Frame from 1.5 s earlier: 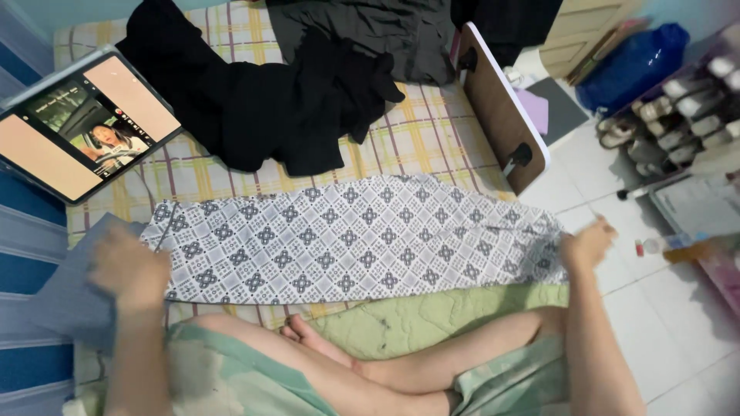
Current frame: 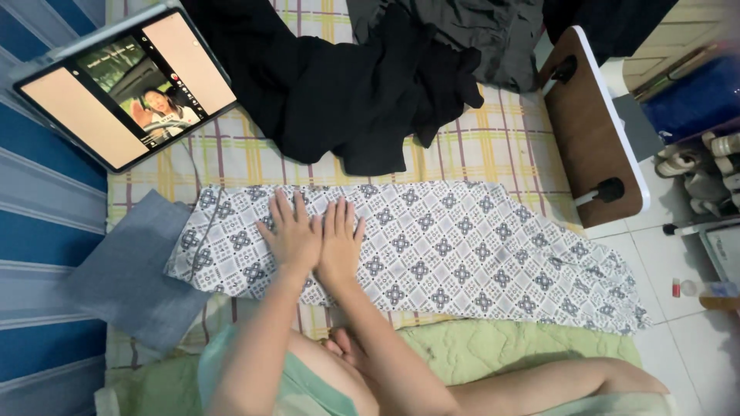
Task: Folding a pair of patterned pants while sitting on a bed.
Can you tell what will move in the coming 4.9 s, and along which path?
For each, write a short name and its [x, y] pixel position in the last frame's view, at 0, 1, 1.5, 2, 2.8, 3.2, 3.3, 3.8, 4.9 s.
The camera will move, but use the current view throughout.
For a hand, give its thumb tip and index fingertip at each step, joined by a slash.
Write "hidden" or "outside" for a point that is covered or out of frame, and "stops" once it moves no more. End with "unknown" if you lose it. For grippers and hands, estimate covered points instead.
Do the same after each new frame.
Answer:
left hand: [317, 221]/[293, 197] [313, 198]/[312, 185] [314, 193]/[313, 191] [301, 185]/[299, 184] [309, 191]/[308, 188] [379, 230]/[363, 199] [378, 230]/[361, 196] [302, 202]/[279, 172] [283, 194]/[271, 166]
right hand: [321, 230]/[336, 202] [467, 208]/[482, 186] [467, 207]/[482, 186] [468, 207]/[483, 188] [468, 210]/[484, 190] [445, 216]/[470, 203] [406, 226]/[430, 206] [402, 227]/[414, 198] [456, 237]/[470, 215]

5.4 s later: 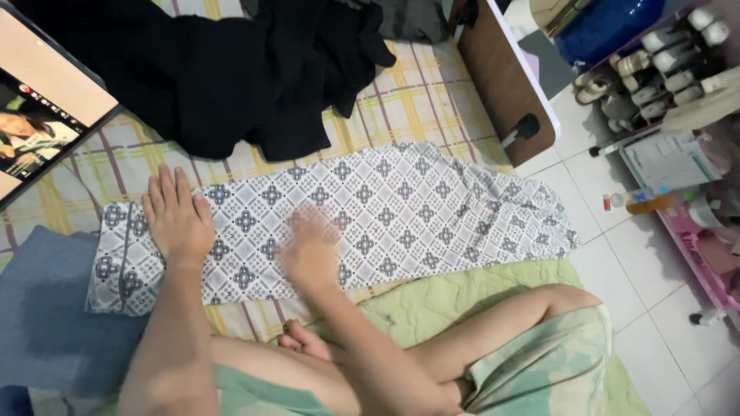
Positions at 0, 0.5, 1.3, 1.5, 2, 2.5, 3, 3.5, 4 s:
left hand: [200, 198]/[178, 172] [201, 198]/[180, 172] [316, 225]/[300, 195] [316, 224]/[299, 193] [311, 226]/[299, 194] [309, 225]/[298, 193] [303, 224]/[295, 195] stops
right hand: [296, 239]/[318, 208] [433, 226]/[446, 205] [422, 187]/[429, 163] [437, 185]/[452, 167] [362, 240]/[362, 212] [405, 209]/[437, 196] [365, 200]/[368, 173] [317, 200]/[342, 174] [436, 185]/[447, 163]

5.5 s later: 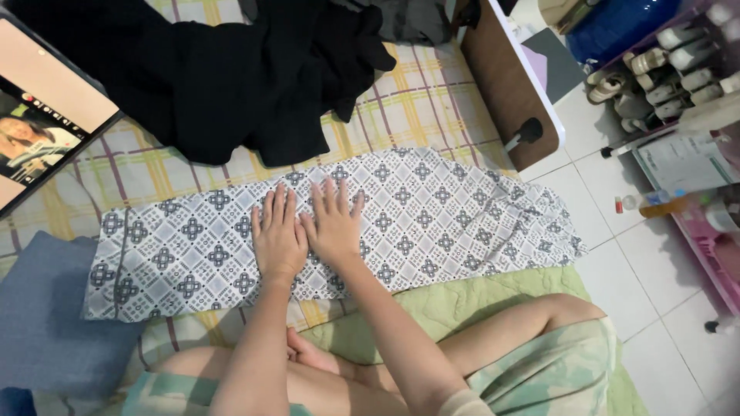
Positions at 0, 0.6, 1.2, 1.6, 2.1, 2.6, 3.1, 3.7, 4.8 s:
left hand: [298, 223]/[289, 191] [295, 221]/[288, 190] [293, 219]/[290, 190] [293, 220]/[287, 190] [291, 220]/[286, 191] [294, 217]/[285, 189] [221, 216]/[192, 185] [192, 208]/[174, 179] [206, 204]/[192, 170]
right hand: [314, 210]/[339, 181] [436, 180]/[448, 156] [372, 227]/[378, 197] [449, 198]/[468, 178] [306, 198]/[316, 162] [420, 192]/[445, 178] [341, 218]/[362, 191] [229, 279]/[238, 240] [490, 190]/[496, 168]

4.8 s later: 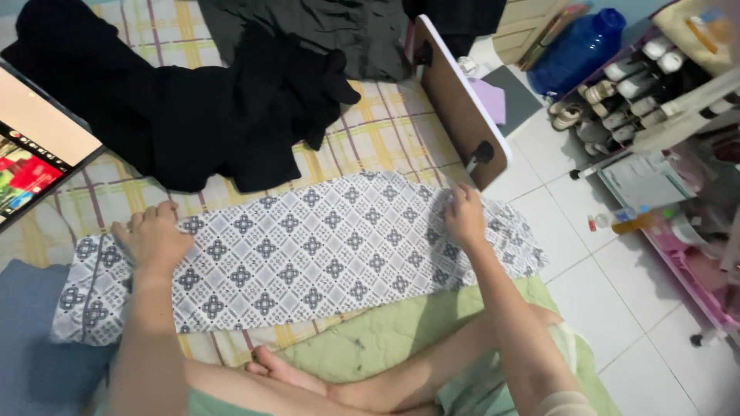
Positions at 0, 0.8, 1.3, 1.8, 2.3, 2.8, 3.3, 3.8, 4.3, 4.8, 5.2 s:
white and grey patterned pants: [319, 251] [317, 276] [322, 196] [323, 250] [329, 252] [323, 232] [316, 252] [338, 269] [335, 263] stops
left hand: [184, 235]/[170, 204] [114, 286]/[111, 273] outside [104, 307]/[117, 292] [104, 292]/[100, 279] [96, 269]/[92, 259] [66, 304]/[66, 295] [123, 328]/[127, 303] [300, 251]/[286, 223] [206, 239]/[190, 214] [168, 238]/[162, 226]
right hand: [453, 207]/[456, 186] [498, 233]/[484, 218] [579, 178]/[582, 149] [508, 243]/[498, 227] [418, 290]/[423, 269] [412, 251]/[414, 241] [457, 276]/[449, 272] [431, 335]/[435, 328] [312, 247]/[315, 221] [431, 211]/[438, 187] [440, 201]/[439, 191]

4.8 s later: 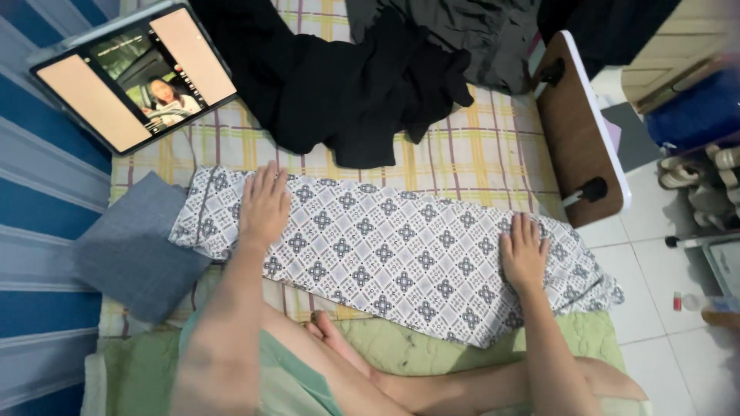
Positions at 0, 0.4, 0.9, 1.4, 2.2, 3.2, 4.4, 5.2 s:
left hand: [288, 195]/[281, 169] [257, 183]/[256, 172] [258, 187]/[253, 176] [252, 179]/[249, 173] [252, 170]/[247, 168] [319, 198]/[291, 171] [285, 296]/[301, 248] [303, 241]/[304, 235]
right hand: [503, 235]/[518, 214] [516, 228]/[517, 218] [510, 225]/[514, 220] [500, 221]/[504, 217] [508, 214]/[512, 215] [426, 226]/[444, 206] [411, 341]/[410, 289] [455, 277]/[448, 277]

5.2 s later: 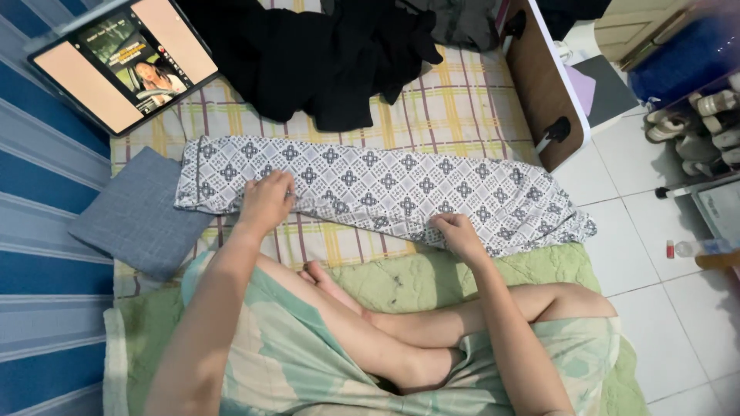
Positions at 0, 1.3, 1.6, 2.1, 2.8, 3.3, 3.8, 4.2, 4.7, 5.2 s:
left hand: [289, 194]/[289, 189] [283, 230]/[282, 229] [277, 210]/[280, 211] [274, 151]/[272, 133] [276, 139]/[269, 134] [299, 166]/[265, 145] [290, 163]/[251, 140] [291, 159]/[251, 139] [272, 156]/[251, 137] [355, 202]/[348, 198]
right hand: [434, 220]/[429, 221] [427, 255]/[418, 256] [424, 240]/[421, 241] [443, 160]/[440, 150] [432, 155]/[435, 152] [391, 166]/[410, 150] [480, 185]/[494, 166] [415, 186]/[437, 175] [454, 219]/[468, 199] [472, 261]/[471, 229]

